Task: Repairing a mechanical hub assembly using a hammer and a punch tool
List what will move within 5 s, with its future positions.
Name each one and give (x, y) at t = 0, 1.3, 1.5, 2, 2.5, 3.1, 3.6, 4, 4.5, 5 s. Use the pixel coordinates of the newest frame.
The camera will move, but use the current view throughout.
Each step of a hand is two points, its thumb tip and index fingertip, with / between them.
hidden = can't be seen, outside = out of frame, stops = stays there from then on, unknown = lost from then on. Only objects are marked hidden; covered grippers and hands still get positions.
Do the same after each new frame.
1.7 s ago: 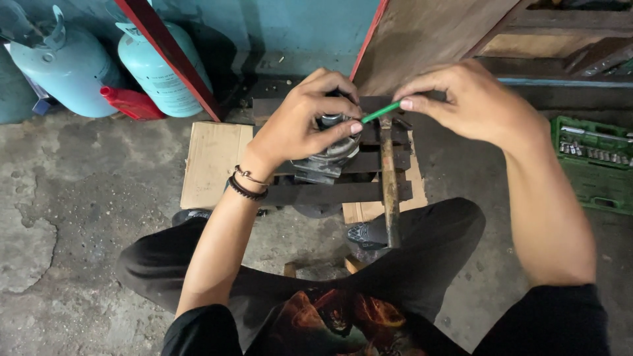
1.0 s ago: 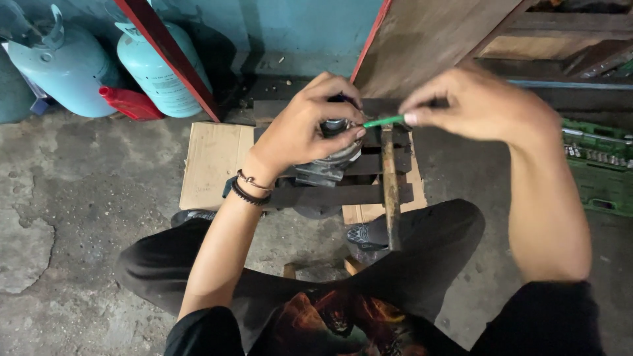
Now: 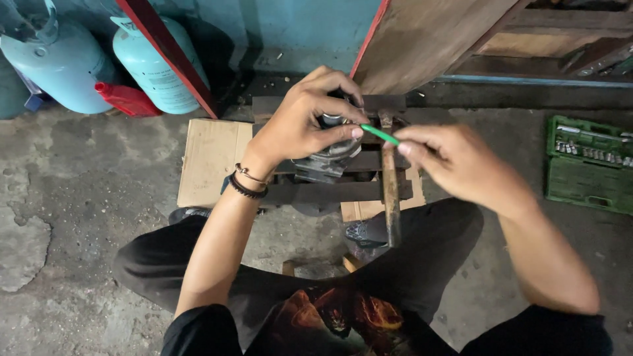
green L-shaped hex key: (392, 140) (378, 102) (391, 120) (345, 169) (392, 130) (387, 112) (380, 104) (378, 107) (337, 175) (387, 169)
left hand: (363, 136)/(365, 125) (360, 134)/(357, 128) (357, 129)/(357, 125) (349, 136)/(372, 123) (362, 133)/(365, 122) (365, 134)/(363, 124) (364, 127)/(360, 122) (359, 132)/(358, 124) (349, 138)/(369, 128) (362, 130)/(368, 125)
right hand: (406, 148)/(393, 147) (391, 100)/(385, 93) (409, 120)/(409, 128) (353, 159)/(340, 163) (404, 137)/(395, 137) (402, 111)/(393, 102) (394, 103)/(391, 96) (393, 107)/(387, 95) (343, 164)/(330, 172) (384, 161)/(371, 161)

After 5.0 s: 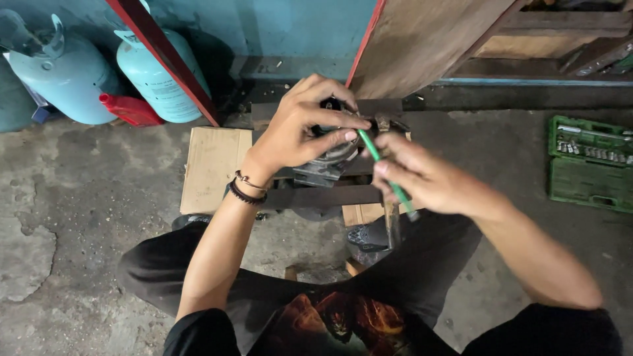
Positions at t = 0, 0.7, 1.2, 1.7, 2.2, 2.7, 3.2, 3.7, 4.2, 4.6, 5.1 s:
green L-shaped hex key: (385, 171) (387, 128) (380, 113) (373, 110) (382, 123) (334, 177) (383, 130) (382, 123) (381, 120) (373, 115) (381, 180)
right hand: (382, 164)/(369, 164) (400, 128)/(385, 130) (394, 113)/(377, 103) (390, 112)/(375, 106) (398, 125)/(399, 135) (341, 160)/(332, 169) (396, 130)/(388, 132) (396, 118)/(386, 121) (397, 116)/(382, 109) (384, 113)/(379, 108) (371, 164)/(369, 179)

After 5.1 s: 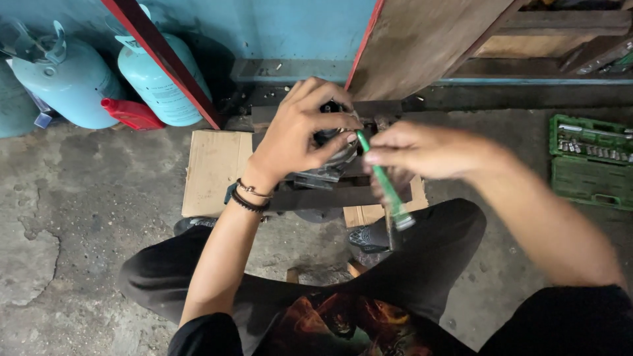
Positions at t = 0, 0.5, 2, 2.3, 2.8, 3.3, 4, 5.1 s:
green L-shaped hex key: (381, 177) (339, 180) (373, 121) (368, 116) (375, 128) (337, 176) (383, 125) (343, 184)
right hand: (371, 161)/(369, 176) (348, 162)/(333, 169) (387, 119)/(377, 120) (377, 113)/(375, 107) (389, 131)/(407, 147) (345, 159)/(334, 166) (395, 125)/(378, 113) (342, 184)/(331, 192)

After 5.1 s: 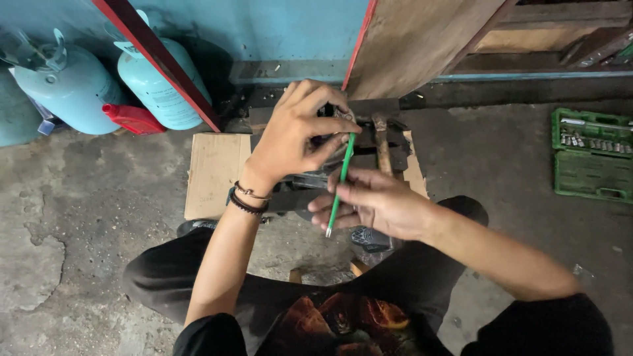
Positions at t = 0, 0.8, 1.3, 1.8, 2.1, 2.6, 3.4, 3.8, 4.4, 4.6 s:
green L-shaped hex key: (341, 183) (387, 137) (384, 120) (359, 163) (322, 158) (384, 127) (379, 105) (357, 164) (355, 160) (379, 127)
left hand: (347, 134)/(350, 132) (353, 133)/(353, 130) (349, 134)/(348, 126) (338, 120)/(348, 116) (329, 115)/(343, 110) (340, 118)/(350, 107) (340, 121)/(343, 115) (328, 122)/(341, 120) (330, 123)/(346, 113) (335, 126)/(345, 111)
right hand: (340, 182)/(330, 191) (403, 143)/(391, 139) (396, 119)/(390, 114) (355, 168)/(356, 175) (316, 164)/(304, 165) (397, 140)/(386, 128) (396, 108)/(386, 96) (357, 176)/(357, 186) (356, 179)/(337, 177) (396, 138)/(387, 136)

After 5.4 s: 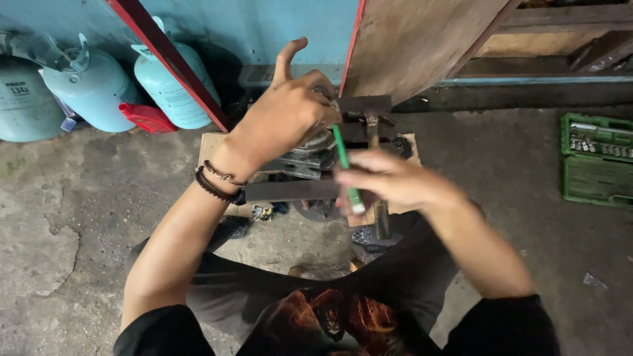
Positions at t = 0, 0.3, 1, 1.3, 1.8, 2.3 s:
green L-shaped hex key: (346, 167) (296, 157) (374, 120) (373, 110) (333, 169) (294, 155)
right hand: (344, 180)/(343, 187) (289, 157)/(276, 170) (393, 127)/(384, 123) (389, 112)/(386, 106) (326, 178)/(322, 188) (290, 150)/(273, 167)

